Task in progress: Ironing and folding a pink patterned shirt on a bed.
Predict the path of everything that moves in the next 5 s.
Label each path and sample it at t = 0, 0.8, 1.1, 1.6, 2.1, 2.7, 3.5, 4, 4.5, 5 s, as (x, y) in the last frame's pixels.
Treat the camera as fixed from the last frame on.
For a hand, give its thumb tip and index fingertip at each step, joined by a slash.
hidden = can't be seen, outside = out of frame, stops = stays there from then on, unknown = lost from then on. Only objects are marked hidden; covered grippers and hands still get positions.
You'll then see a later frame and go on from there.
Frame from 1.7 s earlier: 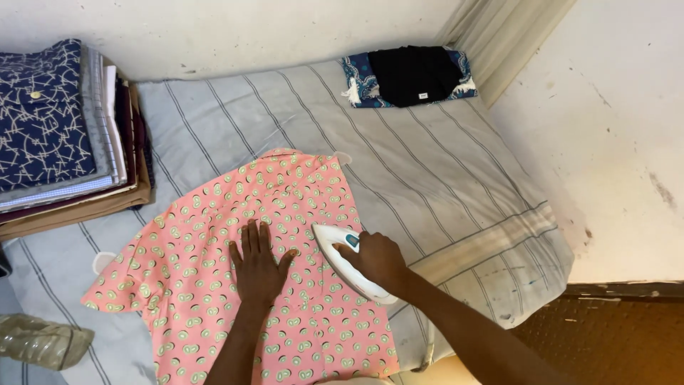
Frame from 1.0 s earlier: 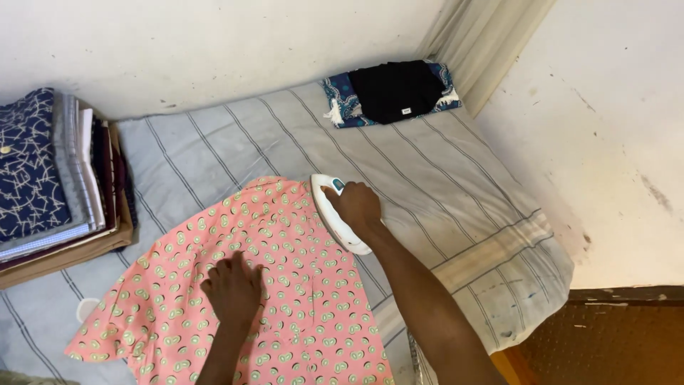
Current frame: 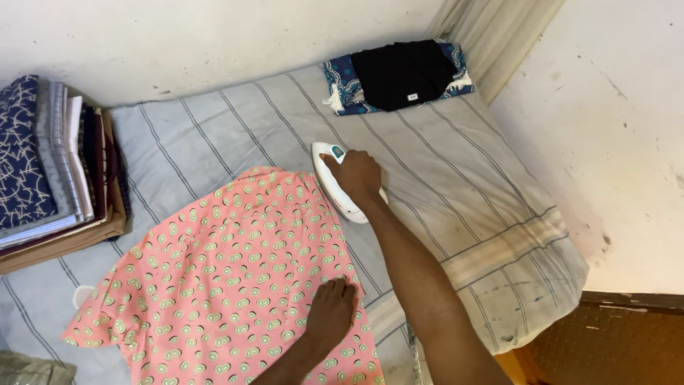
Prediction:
white and teal iron: (342, 183) (436, 237) (456, 275) (349, 249) (336, 264) (339, 237) (352, 235) (372, 235) (424, 311) (450, 312)
pink patterned shirt: (246, 287) (238, 299) (245, 297) (245, 297) (236, 304) (242, 303) (245, 301) (247, 304) (247, 289) (231, 290)
left hand: (355, 299)/(350, 290) (397, 302)/(397, 289) (353, 327)/(345, 310) (327, 323)/(325, 306) (322, 309)/(325, 297) (327, 322)/(329, 313) (324, 332)/(323, 325) (320, 333)/(320, 324) (315, 311)/(316, 301) (386, 267)/(395, 254)
right hand: (322, 158)/(348, 172) (432, 219)/(443, 235) (455, 252)/(461, 272) (339, 234)/(360, 242) (323, 244)/(347, 252) (326, 216)/(349, 225) (339, 214)/(361, 223) (357, 211)/(379, 221) (416, 292)/(439, 302) (449, 282)/(459, 306)

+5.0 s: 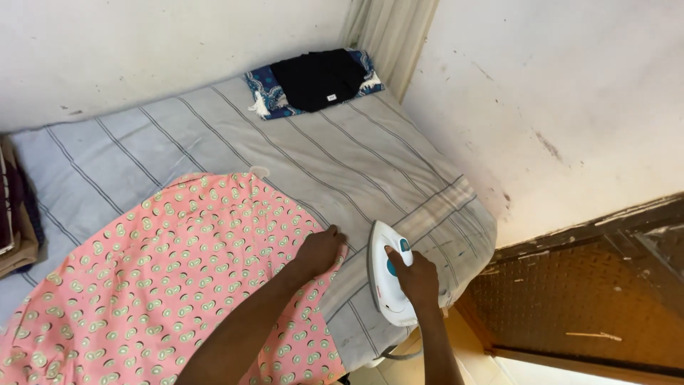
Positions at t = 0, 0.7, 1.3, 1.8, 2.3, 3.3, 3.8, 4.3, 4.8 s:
white and teal iron: (394, 274) (299, 262) (274, 210) (302, 319) (304, 356) (228, 335) (282, 236) (285, 185) (289, 218)
pink patterned shirt: (182, 294) (201, 302) (201, 307) (193, 310) (199, 318) (200, 322) (208, 301) (203, 293) (203, 293)
left hand: (335, 247)/(342, 234) (189, 283)/(179, 290) (187, 297)/(166, 291) (245, 305)/(242, 299) (246, 322)/(249, 310) (159, 296)/(159, 286) (186, 283)/(176, 276) (306, 299)/(303, 288) (303, 294)/(302, 287)
right hand: (389, 247)/(403, 268) (286, 244)/(310, 246) (258, 190)/(283, 201) (283, 305)/(315, 306) (280, 358)/(307, 343) (198, 330)/(231, 319) (266, 220)/(292, 226) (265, 167)/(292, 180) (270, 206)/(290, 210)

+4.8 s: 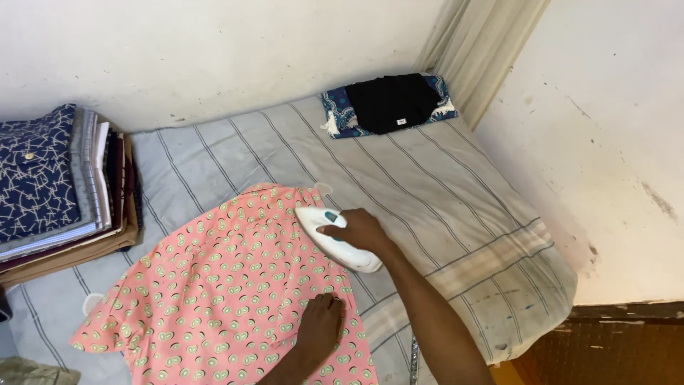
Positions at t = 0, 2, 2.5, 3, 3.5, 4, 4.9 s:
white and teal iron: (338, 238) (404, 301) stops
pink patterned shirt: (250, 295) (290, 309) (282, 325) (291, 316) (275, 297) (277, 295) (289, 304)
left hand: (341, 315)/(341, 307) outside unknown
right hand: (322, 225)/(339, 230) (133, 355)/(123, 329) (237, 253)/(239, 249) (290, 257)/(293, 245) (296, 263)/(303, 268) (301, 264)/(304, 266) (311, 252)/(319, 259)

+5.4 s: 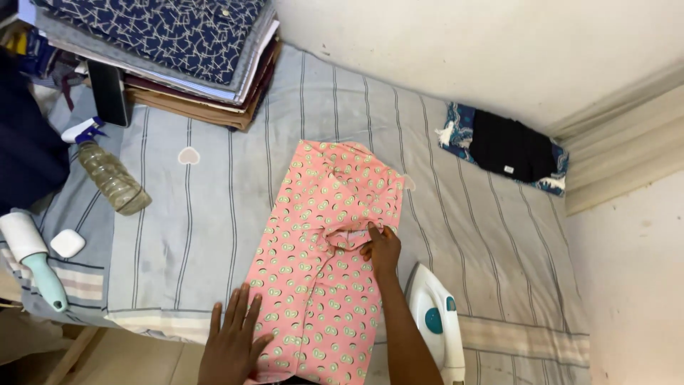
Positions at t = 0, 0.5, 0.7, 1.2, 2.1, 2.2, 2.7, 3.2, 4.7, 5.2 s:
pink patterned shirt: (324, 262) (324, 254) (326, 252) (341, 257) (332, 245) (341, 251) (338, 249) (327, 255) (326, 245) (327, 259)
left hand: (271, 328)/(256, 289) (222, 360)/(226, 345) (232, 368)/(236, 348) outside/(251, 378) (254, 348)/(262, 349) (257, 353)/(262, 356) (242, 359)/(247, 359) (240, 345)/(239, 346) (237, 340)/(240, 338) (278, 319)/(274, 298)
right hand: (371, 222)/(372, 232) (325, 313)/(332, 335) (291, 348)/(300, 378) (282, 366)/(291, 365) (281, 370)/(284, 366) (280, 373)/(283, 370) (290, 367)/(296, 369) (287, 358)/(288, 354) (285, 362)/(283, 365) (445, 318)/(454, 327)

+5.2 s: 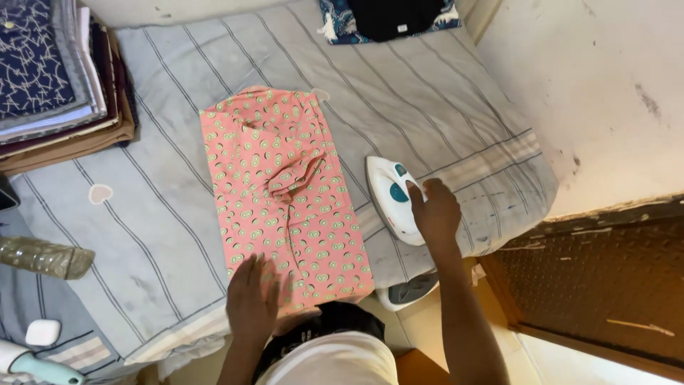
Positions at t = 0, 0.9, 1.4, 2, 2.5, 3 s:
white and teal iron: (399, 200) (249, 267) (214, 186) (209, 159) (238, 222) (220, 160)
pink patterned shirt: (285, 203) (279, 203) (278, 205) (256, 195) stops
left hand: (274, 278)/(261, 264) (200, 139)/(201, 146) (198, 128)/(197, 133) (175, 183)/(172, 174) (167, 178)/(171, 176) (169, 177)/(178, 179)
right hand: (408, 184)/(420, 188) (227, 265)/(254, 261) (186, 169)/(215, 178) (179, 134)/(209, 145) (212, 197)/(242, 208) (192, 130)/(221, 149)

